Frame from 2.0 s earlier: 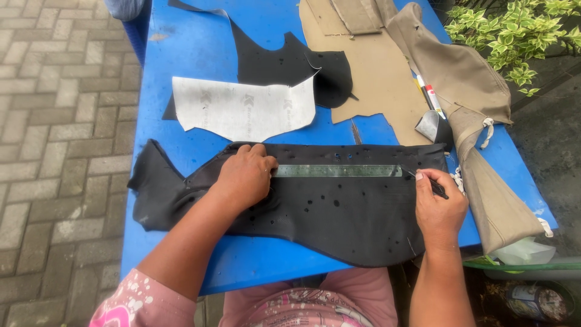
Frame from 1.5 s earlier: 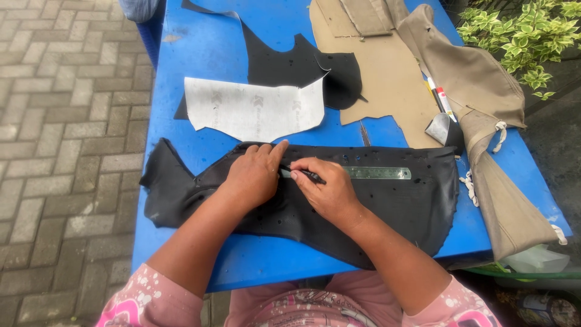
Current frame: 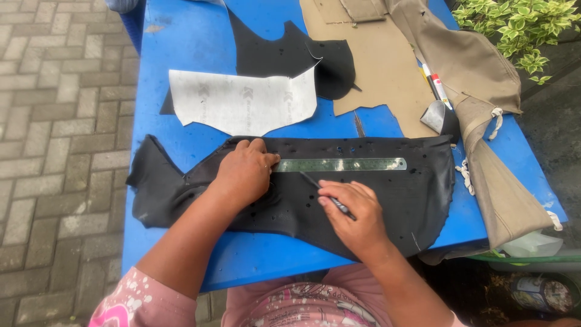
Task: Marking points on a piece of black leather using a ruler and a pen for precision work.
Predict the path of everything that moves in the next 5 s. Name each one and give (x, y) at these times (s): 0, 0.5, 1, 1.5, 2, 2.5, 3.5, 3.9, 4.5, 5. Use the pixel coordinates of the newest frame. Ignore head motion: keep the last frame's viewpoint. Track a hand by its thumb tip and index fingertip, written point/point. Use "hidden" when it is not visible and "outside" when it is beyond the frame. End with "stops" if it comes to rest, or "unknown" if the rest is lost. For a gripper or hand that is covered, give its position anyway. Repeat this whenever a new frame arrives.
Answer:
black pen: (329, 196) (441, 194) (423, 197) (325, 205) (416, 198) (330, 145) (427, 132) (425, 129) (386, 131) (353, 163)
left hand: (266, 171)/(272, 159) (264, 171)/(270, 160) (265, 171)/(270, 161) (267, 169)/(271, 160) (266, 169)/(270, 161) (278, 170)/(276, 157) stops
right hand: (321, 199)/(320, 193) (436, 189)/(439, 187) (416, 197)/(418, 193) (316, 210)/(316, 201) (409, 198)/(409, 193) (324, 138)/(321, 138) (426, 124)/(421, 115) (413, 121)/(412, 125) (383, 130)/(384, 118) (349, 167)/(348, 166)

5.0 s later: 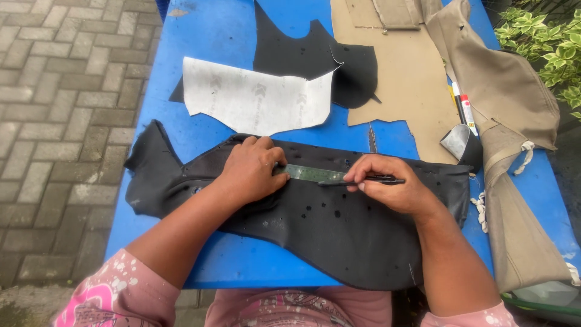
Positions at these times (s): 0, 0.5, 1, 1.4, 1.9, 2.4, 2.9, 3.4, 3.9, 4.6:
black pen: (362, 182) (446, 185) (446, 170) (448, 151) (330, 185) (339, 201) (432, 213) (354, 227) (326, 220) (423, 228)
left hand: (284, 175)/(280, 165) (284, 175)/(281, 165) (280, 176)/(279, 167) (274, 174)/(277, 159) (304, 185)/(300, 146) (315, 202)/(303, 156) (314, 204)/(302, 158) (292, 183)/(295, 168) (292, 173)/(300, 162) (289, 177)/(295, 168)
right hand: (357, 185)/(356, 184) (446, 186)/(446, 185) (445, 167)/(449, 157) (444, 155)/(455, 143) (320, 187)/(322, 180) (329, 203)/(329, 195) (427, 209)/(427, 204) (344, 237)/(342, 223) (324, 227)/(320, 214) (422, 231)/(417, 220)

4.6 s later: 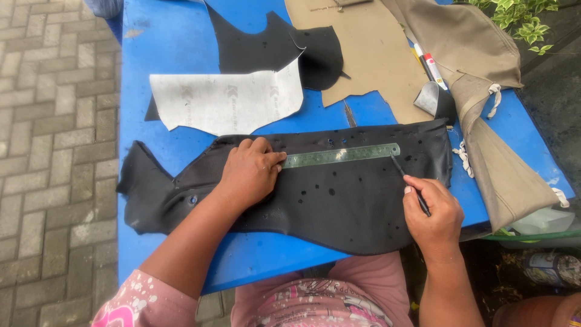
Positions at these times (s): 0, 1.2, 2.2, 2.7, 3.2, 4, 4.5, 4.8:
black pen: (410, 185) (326, 193) (430, 182) (315, 196) (396, 188) (332, 179) (399, 169) (416, 169)
right hand: (411, 188)/(404, 180) (325, 198)/(319, 188) (431, 185)/(427, 172) (314, 204)/(308, 193) (395, 192)/(390, 182) (330, 185)/(326, 174) (399, 172)/(392, 163) (417, 173)/(412, 162)

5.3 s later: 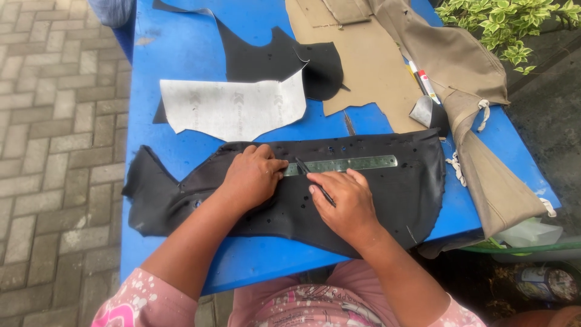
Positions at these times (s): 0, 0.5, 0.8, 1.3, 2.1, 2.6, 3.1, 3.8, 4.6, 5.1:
black pen: (316, 182) (406, 177) (418, 174) (317, 204) (425, 189) (404, 186) (348, 133) (309, 157) (399, 131) (366, 143)
left hand: (278, 175)/(281, 166) (276, 175)/(279, 166) (277, 175)/(280, 165) (278, 175)/(280, 165) (277, 174)/(280, 166) (278, 175)/(281, 166) (280, 175)/(282, 162) (278, 177)/(276, 141) (277, 174)/(283, 161) (279, 172)/(283, 161)
right hand: (312, 188)/(309, 176) (405, 181)/(400, 170) (417, 179)/(416, 165) (315, 211)/(310, 198) (424, 193)/(421, 181) (398, 192)/(401, 179) (335, 130)/(335, 127) (301, 158)/(301, 155) (393, 128)/(393, 134) (356, 148)/(351, 144)

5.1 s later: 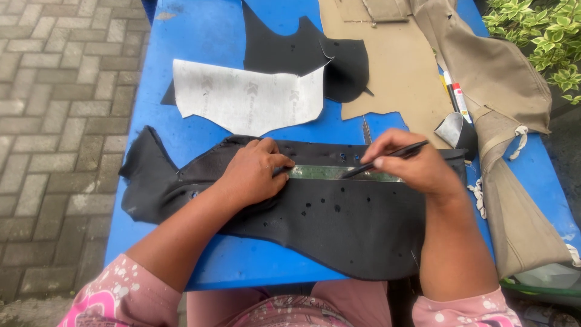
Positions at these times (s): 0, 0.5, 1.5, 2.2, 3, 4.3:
black pen: (385, 159) (402, 163) (330, 182) (440, 156) (404, 137) (356, 148)
left hand: (286, 174)/(292, 162) (284, 174)/(287, 166) (276, 176)/(286, 166) (278, 174)/(291, 163) (277, 174)/(286, 164) (274, 175)/(279, 165)
right hand: (373, 162)/(368, 158) (393, 167)/(388, 162) (320, 187)/(322, 184) (433, 157)/(432, 154) (393, 137)/(397, 127) (345, 152)/(351, 148)

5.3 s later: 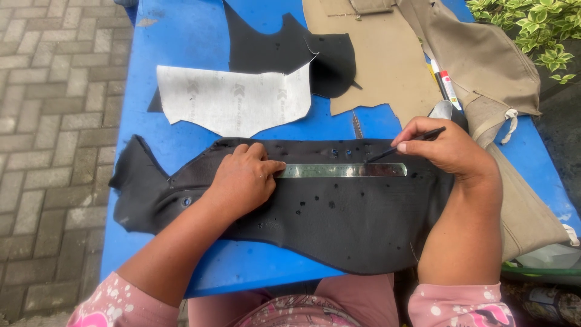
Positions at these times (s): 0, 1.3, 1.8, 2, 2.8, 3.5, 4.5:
black pen: (406, 145) (353, 156) (419, 147) (434, 143) (405, 133) (421, 147) (425, 157)
right hand: (398, 147)/(397, 147) (347, 156)/(342, 152) (418, 140)/(413, 140) (429, 136)/(422, 137) (397, 127)/(397, 124) (421, 141)/(414, 137) (413, 158)/(411, 157)

